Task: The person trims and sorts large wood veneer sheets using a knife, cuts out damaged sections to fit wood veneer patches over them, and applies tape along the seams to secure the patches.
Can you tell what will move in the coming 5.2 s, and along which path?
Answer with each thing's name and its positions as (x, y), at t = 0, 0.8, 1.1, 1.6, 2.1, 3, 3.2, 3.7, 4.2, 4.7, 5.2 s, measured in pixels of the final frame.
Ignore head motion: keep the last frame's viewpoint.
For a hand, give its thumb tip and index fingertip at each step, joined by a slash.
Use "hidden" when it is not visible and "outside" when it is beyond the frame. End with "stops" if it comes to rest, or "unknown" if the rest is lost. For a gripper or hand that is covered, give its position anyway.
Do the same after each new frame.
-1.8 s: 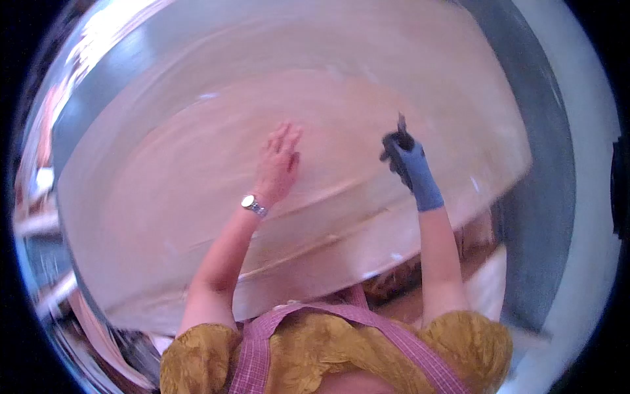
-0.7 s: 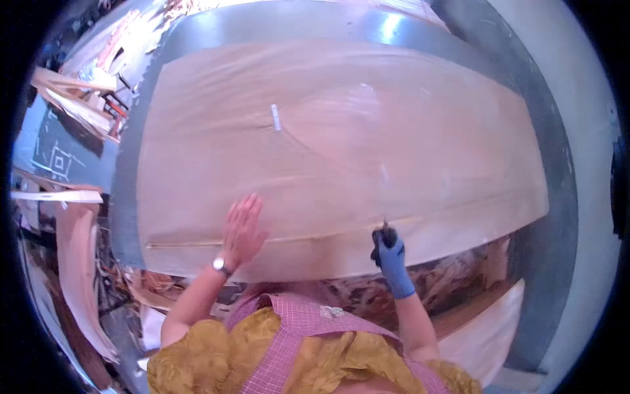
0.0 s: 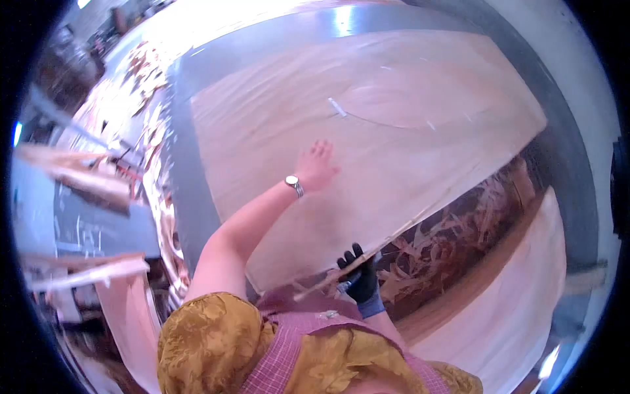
small knife: (346, 283) (267, 319) (240, 328) hidden hidden hidden hidden hidden (286, 327) outside outside
long bamboo stick: (418, 219) (389, 239) (342, 241) (262, 297) (254, 299) hidden hidden hidden hidden hidden hidden
large veneer sheet with taped patch: (354, 143) (360, 159) (368, 150) (399, 163) (401, 198) (371, 197) (370, 198) (373, 199) (386, 201) (412, 250) (436, 324)
torn veneer strip: hidden hidden hidden hidden hidden hidden hidden (427, 113) (411, 96) (420, 107) (423, 117)
left hand: (339, 169)/(332, 143) (216, 111)/(210, 99) (218, 107)/(220, 107) (368, 245)/(367, 242) (360, 319)/(367, 308) (411, 183)/(410, 178) (410, 179)/(409, 176) (397, 117)/(394, 112) (352, 95)/(346, 88) (339, 111)/(332, 102) (294, 366)/(285, 363)
right hand: (372, 256)/(355, 244) (297, 319)/(291, 319) (231, 327)/(231, 325) (219, 319)/(224, 314) (228, 315)/(242, 315) (241, 304)/(256, 308) (239, 305)/(255, 309) (242, 307)/(260, 313) (279, 322)/(281, 318) outside outside

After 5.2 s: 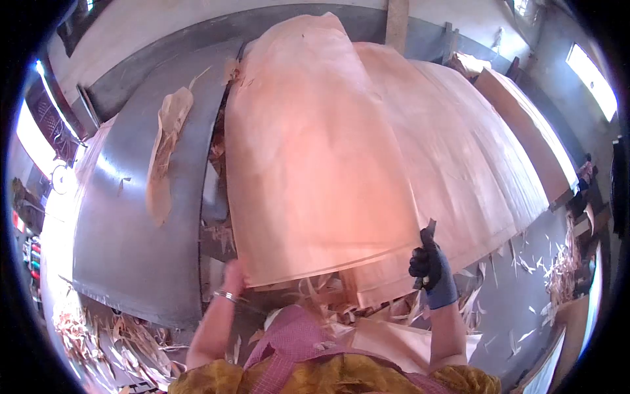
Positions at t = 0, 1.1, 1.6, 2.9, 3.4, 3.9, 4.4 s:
small knife: (430, 230) (527, 199) (521, 208) (490, 217) (492, 230) (490, 230) (482, 240)
large veneer sheet with taped patch: (315, 158) (449, 149) (460, 154) (428, 169) (427, 176) (427, 184) (423, 209)
left hand: (240, 253)/(247, 265) (387, 250)/(391, 252) (407, 253)/(405, 250) (386, 256)/(385, 255) (395, 268)/(393, 266) (391, 267)/(392, 265) (389, 275)/(390, 277)
right hand: (427, 233)/(425, 247) (524, 201)/(523, 206) (518, 210)/(517, 213) (489, 218)/(489, 217) (489, 230)/(489, 228) (489, 231)/(489, 228) (480, 240)/(480, 235)

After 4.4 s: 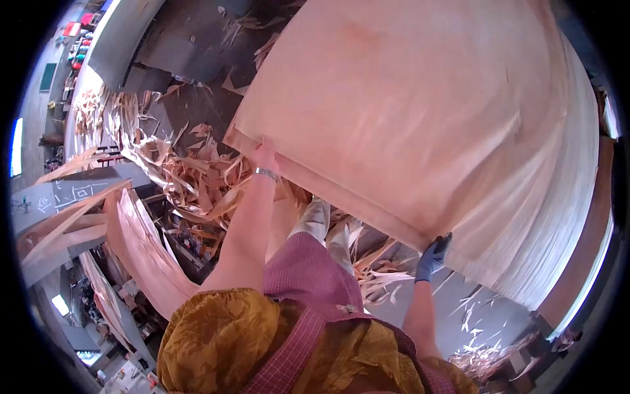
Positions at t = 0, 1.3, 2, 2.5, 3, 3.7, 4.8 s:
small knife: (444, 241) (451, 238) (450, 237) (455, 234) (449, 238) (449, 235) (441, 261)
large veneer sheet with taped patch: (399, 98) (394, 119) (394, 123) (395, 120) (394, 123) (393, 116) (455, 104)
left hand: (268, 134)/(268, 138) (286, 132)/(287, 132) (280, 133)/(279, 137) (287, 126)/(289, 128) (294, 139)/(294, 142) (297, 140)/(294, 142) (358, 178)/(354, 138)
right hand: (440, 238)/(451, 234) (448, 233)/(452, 230) (446, 231)/(452, 229) (451, 228)/(453, 225) (446, 232)/(449, 230) (443, 231)/(451, 229) (436, 252)/(436, 257)

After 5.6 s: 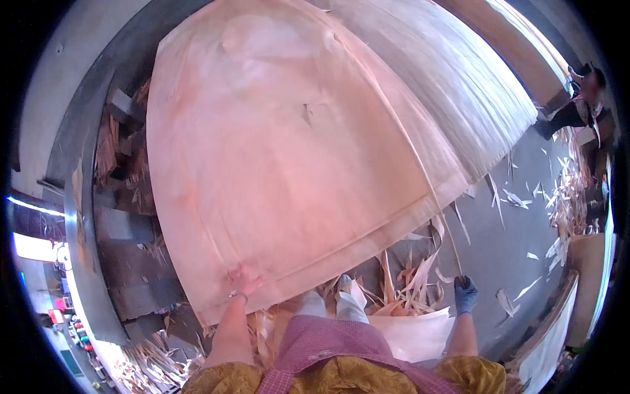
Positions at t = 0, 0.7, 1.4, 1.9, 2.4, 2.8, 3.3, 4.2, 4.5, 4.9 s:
small knife: (466, 281) (510, 216) (509, 94) (458, 150) (385, 249) (223, 366) outside outside outside outside
long bamboo stick: (423, 172) (448, 117) (480, 35) (375, 32) (283, 166) (129, 335) outside outside outside outside
large veneer sheet with taped patch: (281, 163) (264, 147) (264, 147) (264, 147) (264, 147) (264, 147) (264, 147) hidden hidden hidden
left hand: (264, 279)/(240, 263) (278, 276)/(260, 268) (512, 203)/(500, 170) unknown
right hand: (457, 279)/(460, 281) (504, 215)/(507, 217) (510, 101)/(511, 105) (451, 155)/(452, 157) (372, 255)/(380, 259) (220, 369)/(234, 371) outside outside outside outside

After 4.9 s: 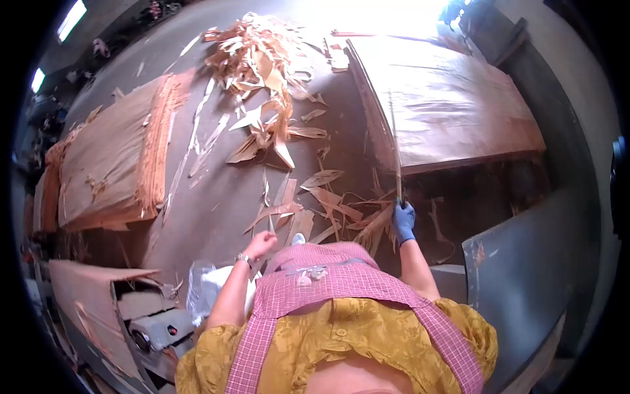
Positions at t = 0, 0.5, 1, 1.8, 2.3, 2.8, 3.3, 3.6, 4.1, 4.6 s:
small knife: (403, 202) (412, 165) (417, 142) (409, 78) (402, 45) (401, 59) (424, 67) (427, 70) (448, 88) (512, 162)
long bamboo stick: (394, 133) (464, 138) (433, 106) (449, 91) (439, 83) (426, 74) (407, 62) (408, 64) (428, 82) (485, 158)
large veneer sheet with ragged hole: (443, 103) (443, 103) (443, 103) (434, 96) (431, 89) (433, 72) (436, 72) (442, 73) (461, 91) (501, 146)
left hand: (277, 240)/(275, 236) (356, 123)/(353, 125) (405, 112)/(399, 113) (388, 84)/(384, 85) (380, 85)/(381, 89) (393, 60)/(390, 60) (393, 39)/(396, 46) (401, 41)/(401, 46) (431, 64)/(431, 68) (493, 122)/(493, 132)
right hand: (397, 197)/(399, 205) (423, 182)/(423, 189) (413, 137)/(423, 150) (412, 67)/(421, 70) (401, 43)/(408, 45) (400, 55)/(399, 61) (419, 64)/(418, 65) (421, 66)/(419, 67) (444, 82)/(441, 84) (505, 151)/(502, 158)

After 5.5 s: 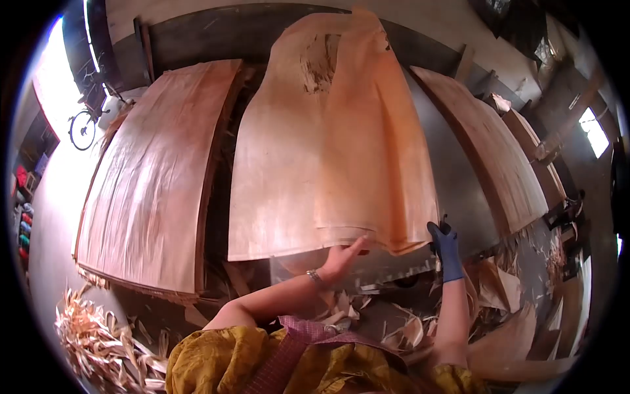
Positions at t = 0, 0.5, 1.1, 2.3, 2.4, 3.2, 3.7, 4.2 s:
small knife: (444, 224) (471, 216) (464, 225) hidden hidden hidden hidden hidden
long bamboo stick: (437, 262) (470, 243) (464, 246) (452, 260) stops
large veneer sheet with ragged hole: (330, 153) (382, 158) (394, 159) (391, 159) (393, 159) (385, 164) (385, 164) (382, 170)
left hand: (361, 237)/(364, 237) (345, 249)/(348, 257) (345, 254)/(348, 260) (347, 259)/(355, 268) (365, 256)/(362, 263) (373, 230)/(362, 222) (370, 223)/(355, 220) (369, 221)/(359, 220)
right hand: (429, 223)/(434, 231) (464, 218)/(464, 222) (459, 227)/(458, 230) (452, 271)/(456, 271) (451, 271)/(452, 273) stops

